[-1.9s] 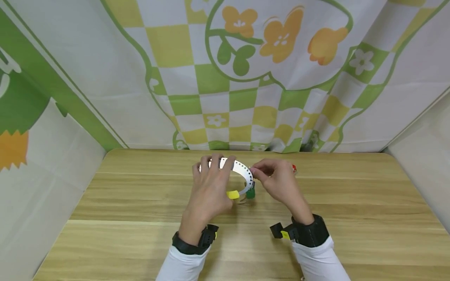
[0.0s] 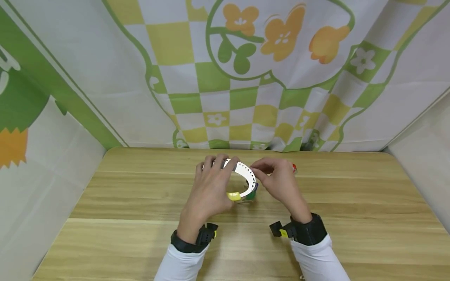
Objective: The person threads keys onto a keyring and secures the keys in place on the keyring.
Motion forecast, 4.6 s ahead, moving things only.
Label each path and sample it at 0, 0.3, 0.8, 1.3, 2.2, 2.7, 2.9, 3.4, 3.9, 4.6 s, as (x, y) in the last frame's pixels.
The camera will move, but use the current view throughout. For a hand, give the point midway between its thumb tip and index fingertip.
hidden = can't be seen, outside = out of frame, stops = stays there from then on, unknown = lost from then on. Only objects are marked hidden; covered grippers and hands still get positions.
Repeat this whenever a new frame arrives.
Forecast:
right hand: (244, 169) (244, 169) (246, 170) (262, 165) (291, 161) (287, 164) (287, 164) (286, 166) (286, 167) (279, 157)

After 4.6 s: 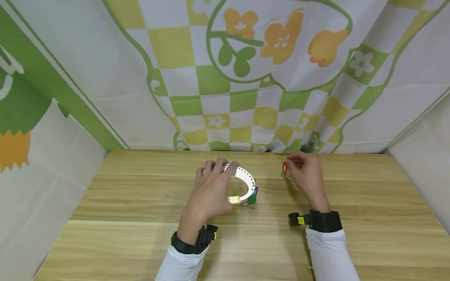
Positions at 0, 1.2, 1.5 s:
key with red tag: (285, 169) (267, 170) (266, 171)
right hand: (279, 159) (262, 158) (264, 157)

